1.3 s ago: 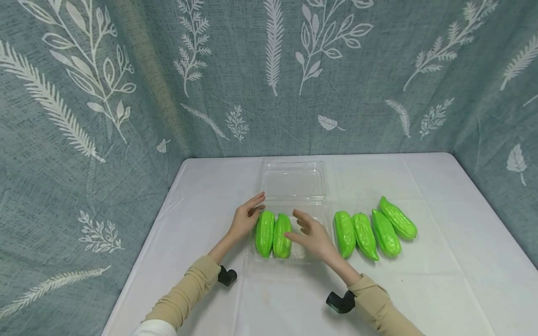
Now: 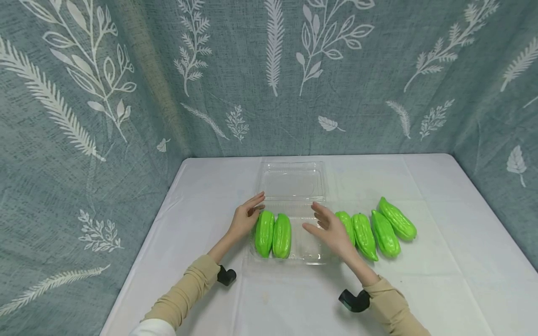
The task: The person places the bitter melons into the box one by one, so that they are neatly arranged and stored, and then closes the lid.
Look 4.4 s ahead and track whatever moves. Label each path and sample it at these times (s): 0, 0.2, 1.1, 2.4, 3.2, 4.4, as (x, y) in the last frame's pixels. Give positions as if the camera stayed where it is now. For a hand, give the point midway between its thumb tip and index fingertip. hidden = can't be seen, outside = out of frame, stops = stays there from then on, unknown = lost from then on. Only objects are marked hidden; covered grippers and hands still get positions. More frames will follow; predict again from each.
right hand: (297, 212) (300, 210) (324, 203) (367, 196) (388, 201) unknown

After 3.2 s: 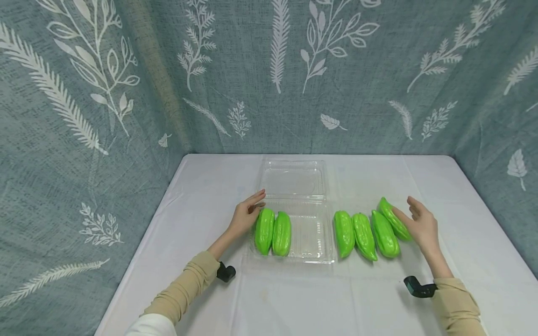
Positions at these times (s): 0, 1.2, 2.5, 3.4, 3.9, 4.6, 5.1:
green bitter melon: (395, 219) hidden (403, 208) (401, 204) (397, 201) (389, 199) (379, 197)

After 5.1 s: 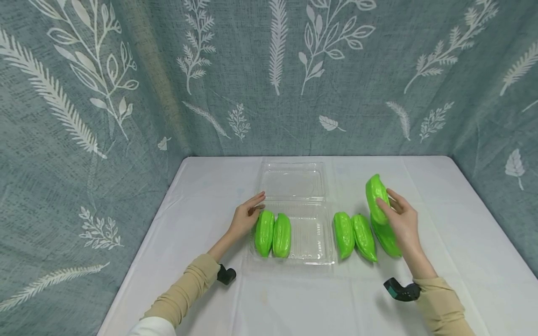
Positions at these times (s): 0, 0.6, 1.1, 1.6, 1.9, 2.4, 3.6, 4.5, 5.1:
green bitter melon: (377, 199) (365, 199) (353, 199) (339, 202) (331, 206) (318, 215) (301, 228) (300, 233) (301, 235)
right hand: (370, 192) (358, 192) (347, 193) (331, 195) (323, 199) (309, 208) (292, 219) (292, 224) (294, 230)

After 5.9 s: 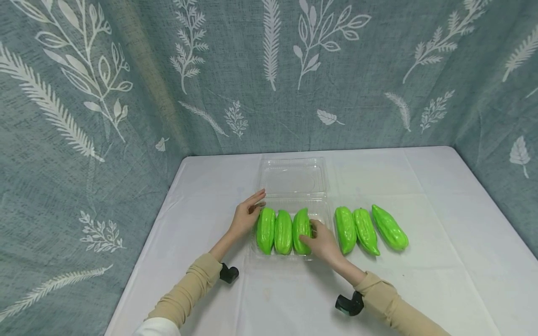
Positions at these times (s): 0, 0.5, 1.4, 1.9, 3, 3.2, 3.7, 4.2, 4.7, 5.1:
right hand: (295, 225) (296, 222) (301, 209) (318, 201) (361, 195) (368, 195) (377, 199) (376, 207) (373, 217) (373, 219)

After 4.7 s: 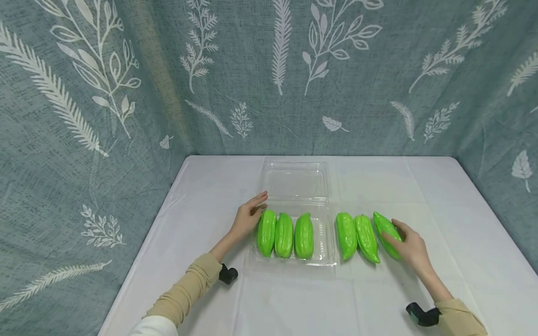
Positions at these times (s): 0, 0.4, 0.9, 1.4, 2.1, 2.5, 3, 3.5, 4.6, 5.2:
green bitter melon: (389, 235) (390, 235) (390, 233) (395, 228) (397, 223) (391, 220) (380, 216) (364, 214) (340, 220) (327, 224)
right hand: (374, 225) (374, 227) (376, 224) (381, 219) (385, 216) (379, 212) (369, 207) (353, 206) (327, 212) (314, 217)

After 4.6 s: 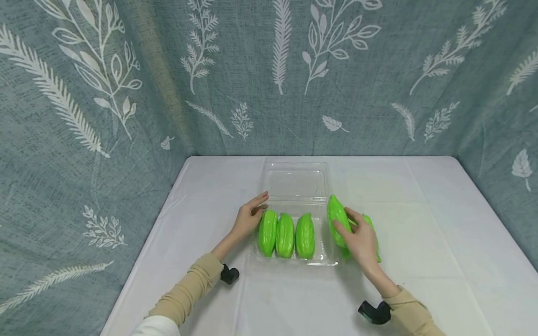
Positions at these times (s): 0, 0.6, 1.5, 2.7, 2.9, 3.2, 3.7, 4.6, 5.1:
green bitter melon: (340, 221) (327, 225) (321, 234) stops
right hand: (327, 213) (314, 218) (307, 223) (312, 218) (312, 217) (316, 217) (327, 215) (350, 212) (359, 212)

